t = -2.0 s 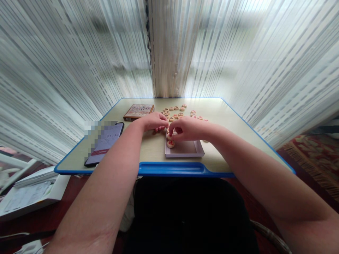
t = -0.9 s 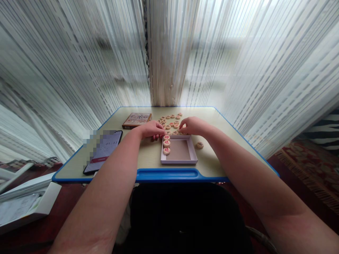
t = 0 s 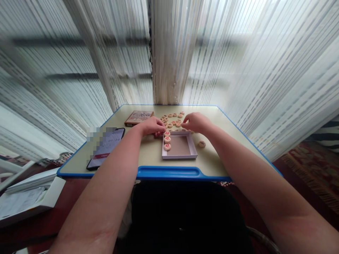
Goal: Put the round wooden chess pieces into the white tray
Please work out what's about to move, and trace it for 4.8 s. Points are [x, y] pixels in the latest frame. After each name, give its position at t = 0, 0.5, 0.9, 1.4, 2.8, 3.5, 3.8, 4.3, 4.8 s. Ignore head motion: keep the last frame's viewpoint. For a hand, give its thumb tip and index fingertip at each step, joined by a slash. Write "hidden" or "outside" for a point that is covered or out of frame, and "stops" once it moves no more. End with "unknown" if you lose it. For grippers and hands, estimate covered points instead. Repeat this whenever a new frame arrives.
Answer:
round wooden chess piece with red character: [183, 125] [167, 143] stops
right hand: [182, 125]/[184, 124] [169, 145]/[167, 141] [167, 146]/[166, 143] [167, 147]/[166, 143] [176, 146]/[175, 144] [173, 147]/[175, 145] [172, 147]/[174, 144] [179, 135]/[179, 133] [193, 124]/[192, 123]

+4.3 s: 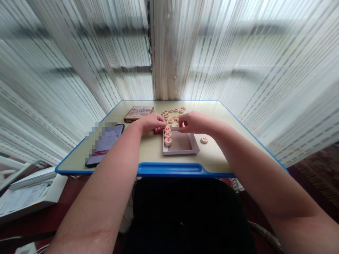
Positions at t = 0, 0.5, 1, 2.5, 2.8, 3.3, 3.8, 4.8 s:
round wooden chess piece with red character: hidden hidden [188, 123] [175, 139] [176, 144] [173, 145] [171, 144] [166, 145]
right hand: [181, 131]/[180, 129] [195, 119]/[194, 118] [187, 122]/[190, 121] [174, 140]/[176, 137] [178, 141]/[176, 140] [179, 146]/[177, 143] [176, 144]/[177, 141] [171, 146]/[174, 144]

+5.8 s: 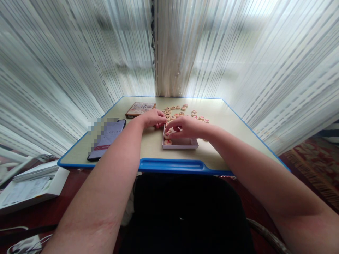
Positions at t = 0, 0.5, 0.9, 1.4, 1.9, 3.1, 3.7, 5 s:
round wooden chess piece with red character: hidden hidden hidden hidden hidden [185, 117] [181, 118] [178, 131]
right hand: [170, 137]/[167, 134] [172, 133]/[169, 133] [193, 112]/[190, 112] [187, 117]/[182, 118] [199, 118]/[199, 118] [185, 117]/[188, 116] [181, 119]/[180, 118] [181, 134]/[180, 130]

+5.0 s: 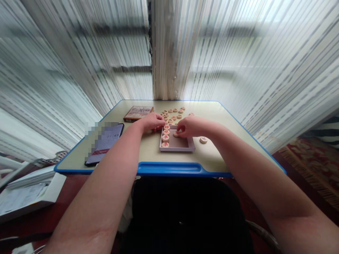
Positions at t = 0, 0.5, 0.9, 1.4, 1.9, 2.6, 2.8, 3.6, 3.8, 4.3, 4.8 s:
round wooden chess piece with red character: [176, 134] [174, 136] [167, 142] stops
right hand: [179, 137]/[178, 132] [176, 137]/[177, 133] [171, 144]/[170, 141] [169, 146]/[168, 142] [170, 144]/[168, 144] [171, 143]/[164, 145] [171, 133]/[165, 136] [197, 108]/[192, 109] [201, 110]/[197, 108] [183, 113]/[180, 111] [180, 115]/[179, 109]

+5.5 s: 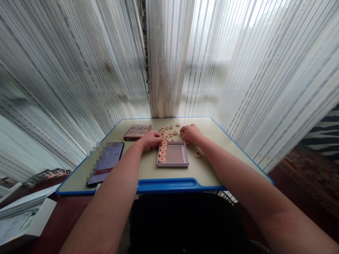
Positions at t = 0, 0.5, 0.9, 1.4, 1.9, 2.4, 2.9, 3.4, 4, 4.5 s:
round wooden chess piece with red character: [182, 131] [183, 131] [172, 143] [171, 146] stops
right hand: [182, 132]/[180, 132] [183, 131]/[180, 130] [171, 145]/[169, 144] [173, 149]/[170, 146] [170, 147]/[171, 146] [170, 146]/[170, 146] [171, 144]/[171, 142] [186, 131]/[182, 131] [186, 138]/[188, 138] [189, 144]/[188, 141]

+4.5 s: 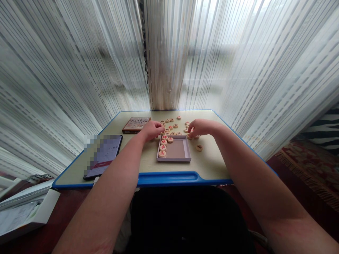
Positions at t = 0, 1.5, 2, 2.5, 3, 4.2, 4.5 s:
right hand: [190, 137]/[189, 134] [175, 131]/[172, 128] [180, 129]/[179, 127] [181, 129]/[178, 129] [198, 130]/[196, 128] [191, 127]/[188, 122] [189, 123]/[187, 123]

